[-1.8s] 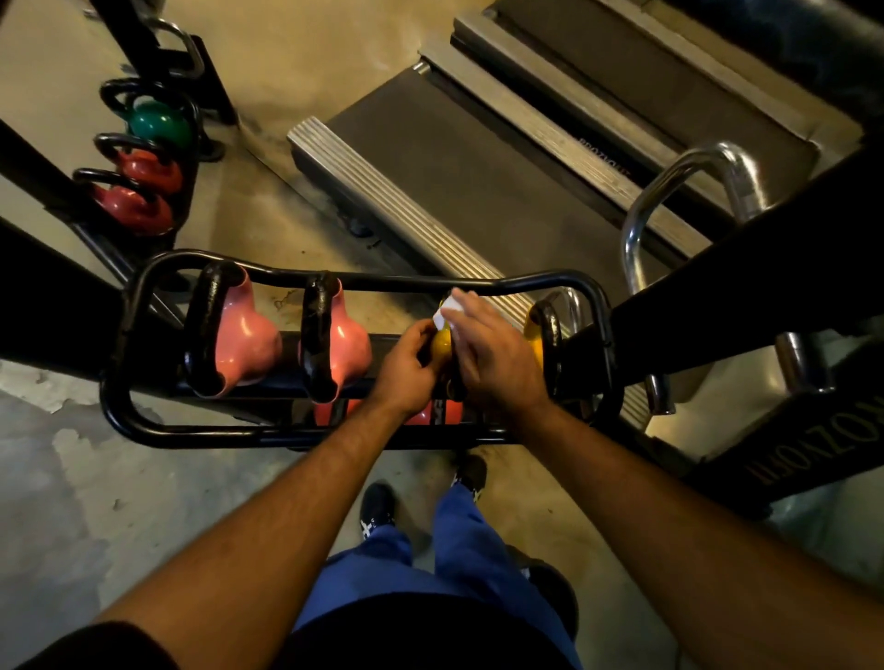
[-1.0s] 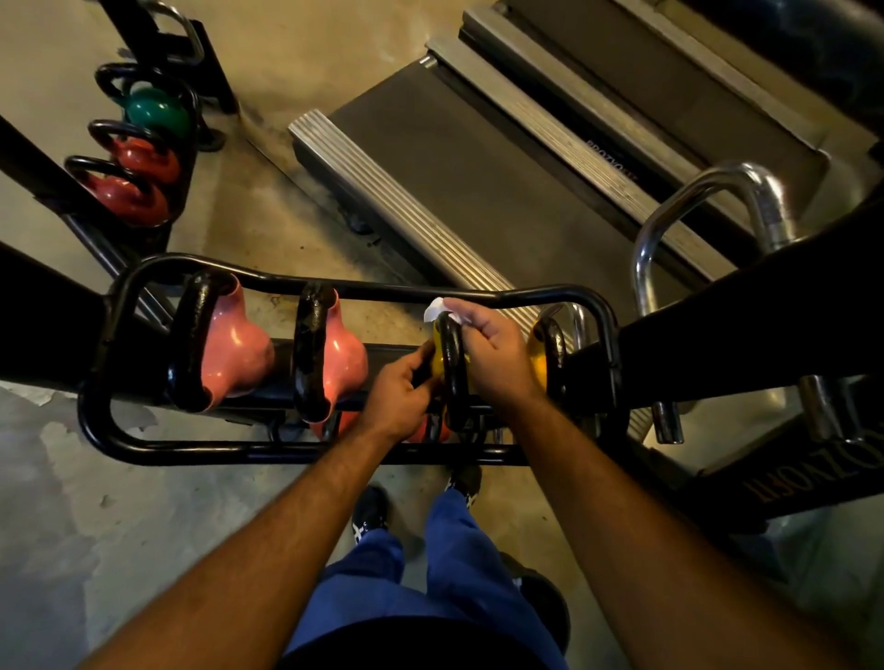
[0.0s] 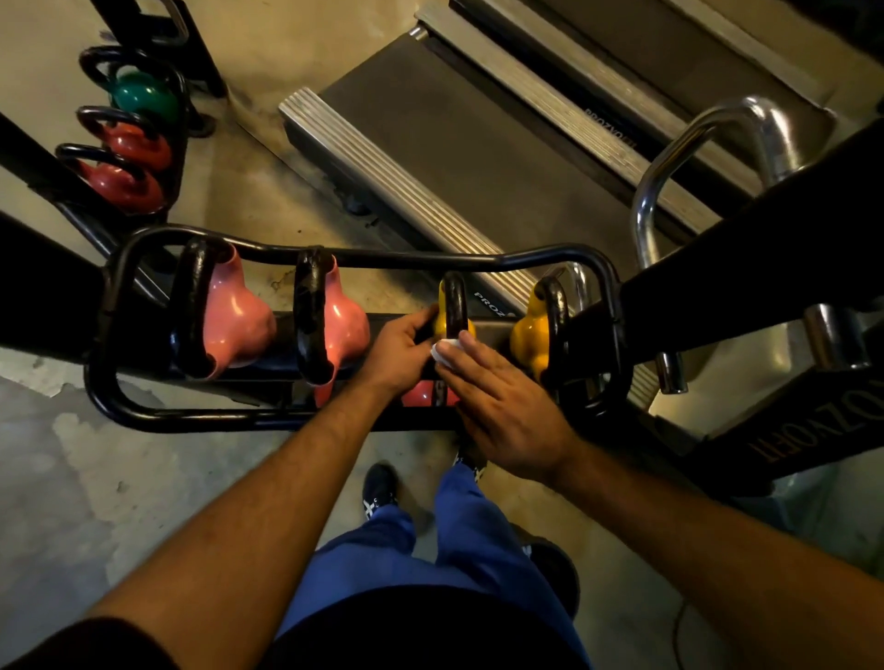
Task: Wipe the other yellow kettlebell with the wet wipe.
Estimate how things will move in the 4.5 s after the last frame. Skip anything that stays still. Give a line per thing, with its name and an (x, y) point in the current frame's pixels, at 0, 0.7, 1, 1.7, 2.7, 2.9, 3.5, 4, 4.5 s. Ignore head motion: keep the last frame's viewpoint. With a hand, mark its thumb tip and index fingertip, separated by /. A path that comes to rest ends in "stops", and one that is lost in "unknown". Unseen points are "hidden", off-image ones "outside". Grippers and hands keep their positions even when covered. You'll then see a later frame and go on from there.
white wet wipe: (445, 351) (442, 355) (447, 371) (450, 330) (455, 313) hidden hidden hidden (496, 349)
right hand: (457, 398)/(442, 354) (486, 386)/(444, 361) (497, 396)/(452, 388) (470, 341)/(457, 323) (449, 322)/(453, 314) (458, 340)/(453, 325) (482, 389)/(449, 367) (488, 413)/(450, 403) (510, 336)/(498, 325)

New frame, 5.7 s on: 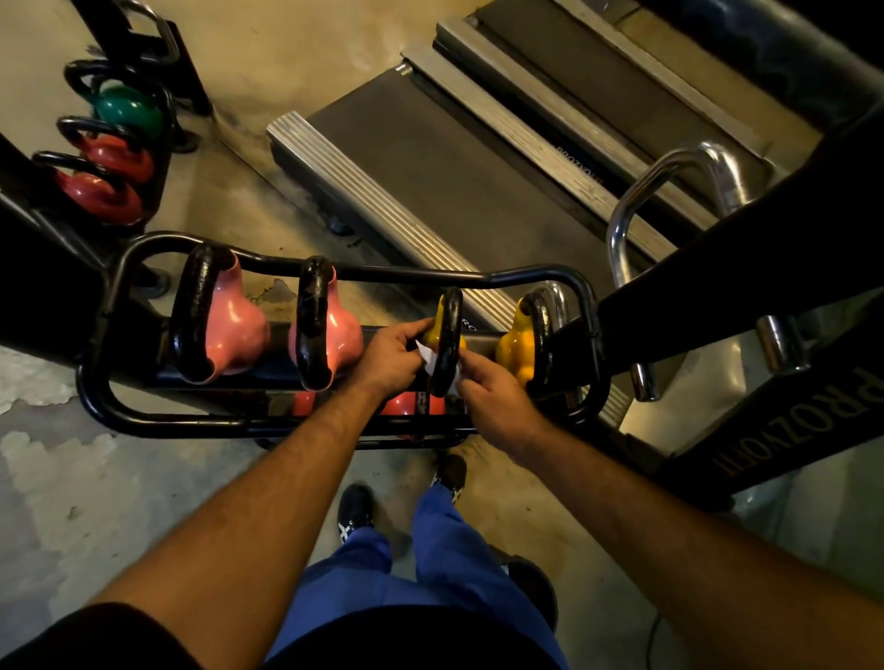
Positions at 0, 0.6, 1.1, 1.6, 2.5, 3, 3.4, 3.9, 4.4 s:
white wet wipe: (430, 358) (454, 329) (446, 306) (425, 321) (456, 350) (453, 307) (471, 381) (501, 385) (552, 396)
left hand: (438, 357)/(447, 315) (434, 349)/(448, 331) (439, 353)/(442, 318) (432, 351)/(441, 340) (439, 346)/(451, 339) (443, 348)/(453, 331) (451, 350)/(453, 325) (434, 356)/(441, 341) (457, 404)/(452, 405)
right hand: (450, 374)/(428, 354) (471, 330)/(456, 319) (469, 323)/(454, 306) (452, 314)/(433, 322) (440, 360)/(447, 339) (447, 317)/(441, 301) (461, 391)/(456, 367) (493, 388)/(498, 379) (547, 402)/(554, 388)

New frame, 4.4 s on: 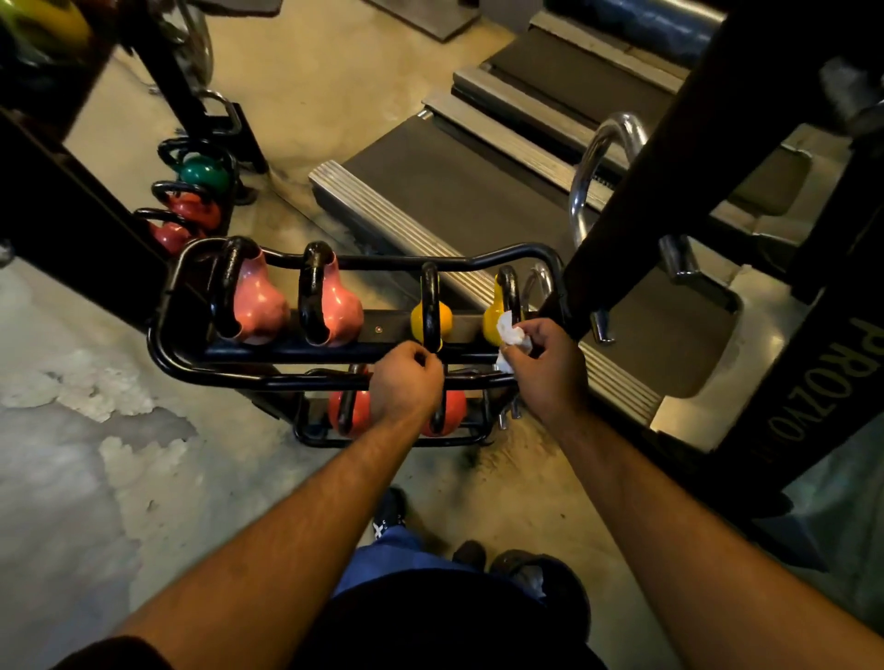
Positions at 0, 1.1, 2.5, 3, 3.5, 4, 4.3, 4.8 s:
white wet wipe: (510, 338) (504, 300) (493, 273) (502, 278) (503, 283) (500, 320) (504, 331) (504, 307)
left hand: (431, 351)/(429, 356) (500, 307)/(509, 301) (488, 303)/(501, 304) (502, 307)/(510, 299) (503, 308)/(509, 307) (498, 309)/(505, 301) (503, 314)/(504, 303) (505, 314)/(506, 307)
right hand: (505, 343)/(511, 332) (511, 322)/(511, 299) (500, 269)/(493, 262) (501, 285)/(510, 256) (511, 301)/(505, 269) (515, 339)/(499, 318) (508, 350)/(504, 339) (502, 329)/(494, 326)

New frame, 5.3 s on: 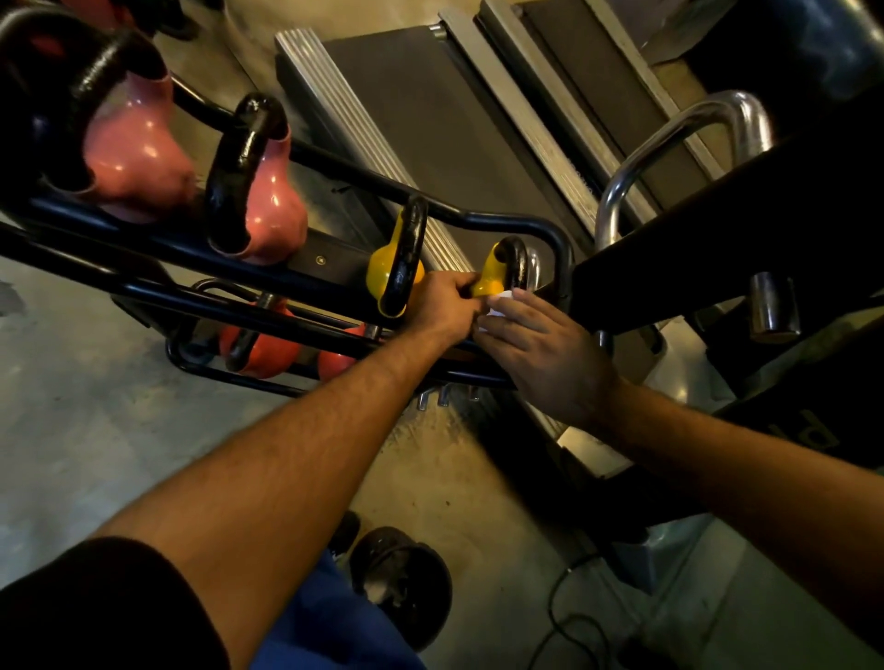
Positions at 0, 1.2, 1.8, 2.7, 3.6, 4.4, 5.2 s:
white wet wipe: (500, 303) (489, 282) (496, 262) (505, 259) (524, 272) (492, 349) (503, 320)
left hand: (495, 294)/(493, 283) (499, 303)/(497, 286) (486, 305)/(485, 298) (489, 298)/(490, 301) (491, 295)/(488, 280) stops
right hand: (496, 349)/(481, 334) (487, 285)/(494, 292) (498, 283)/(499, 285) (500, 311)/(498, 315) (520, 306)/(494, 283) (502, 340)/(528, 308) (506, 326)/(512, 299)

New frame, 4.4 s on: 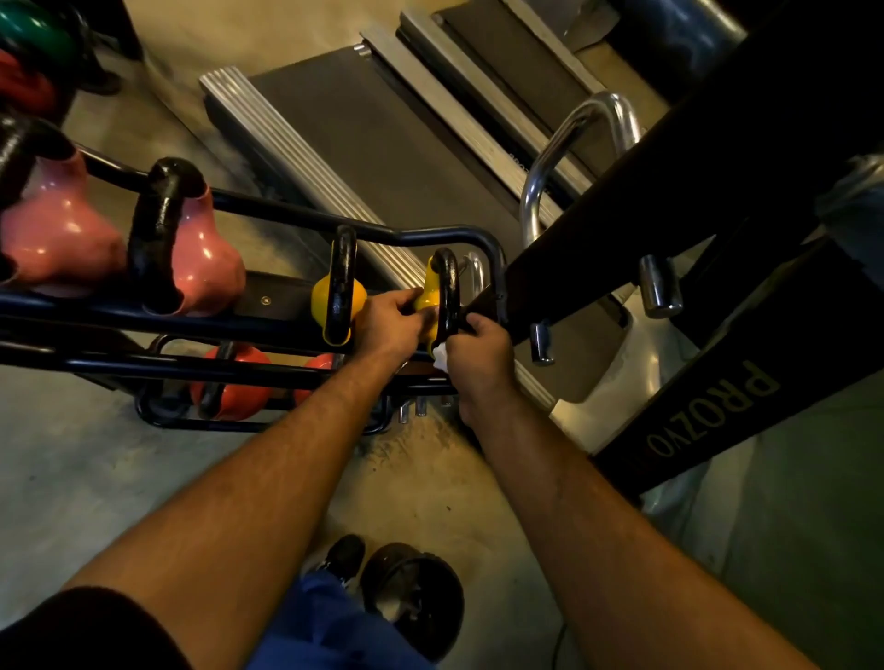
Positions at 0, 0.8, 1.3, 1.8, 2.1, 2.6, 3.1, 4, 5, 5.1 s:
white wet wipe: (442, 356) (446, 328) (462, 313) (459, 321) (454, 325) (463, 323) (457, 291) (441, 282) (437, 260) (439, 261)
right hand: (448, 347)/(470, 312) (449, 334)/(452, 307) (457, 317)/(448, 313) (445, 325)/(438, 320) (439, 345)/(447, 337) (459, 329)/(455, 297) (452, 291)/(443, 275) (460, 286)/(453, 262) (463, 240)/(446, 247) (455, 257)/(445, 240)

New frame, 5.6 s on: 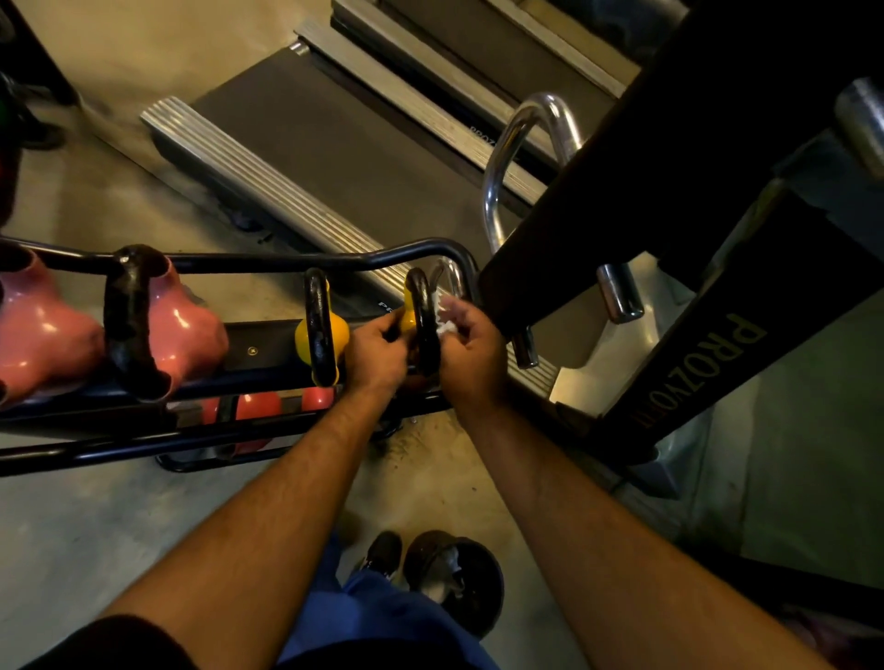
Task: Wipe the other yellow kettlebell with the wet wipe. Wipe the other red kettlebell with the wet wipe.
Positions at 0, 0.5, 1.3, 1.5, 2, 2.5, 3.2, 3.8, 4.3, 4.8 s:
white wet wipe: (443, 312) (451, 374) (399, 467) (310, 528) (193, 533) (234, 438) (210, 432) (216, 424) (221, 454) (213, 439)
left hand: (420, 325)/(417, 309) (423, 328)/(412, 310) (337, 421)/(339, 411) (237, 489)/(243, 480) (106, 515)/(118, 508) (190, 441)/(200, 435) (223, 415)/(228, 402) (223, 416)/(228, 409) (221, 415)/(230, 413) (218, 412)/(227, 418)
right hand: (447, 331)/(439, 299) (461, 373)/(459, 349) (393, 456)/(394, 446) (303, 516)/(303, 490) (192, 511)/(183, 523) (238, 435)/(232, 425) (213, 451)/(213, 422) (222, 445)/(214, 424) (228, 478)/(214, 463) (226, 453)/(216, 437)

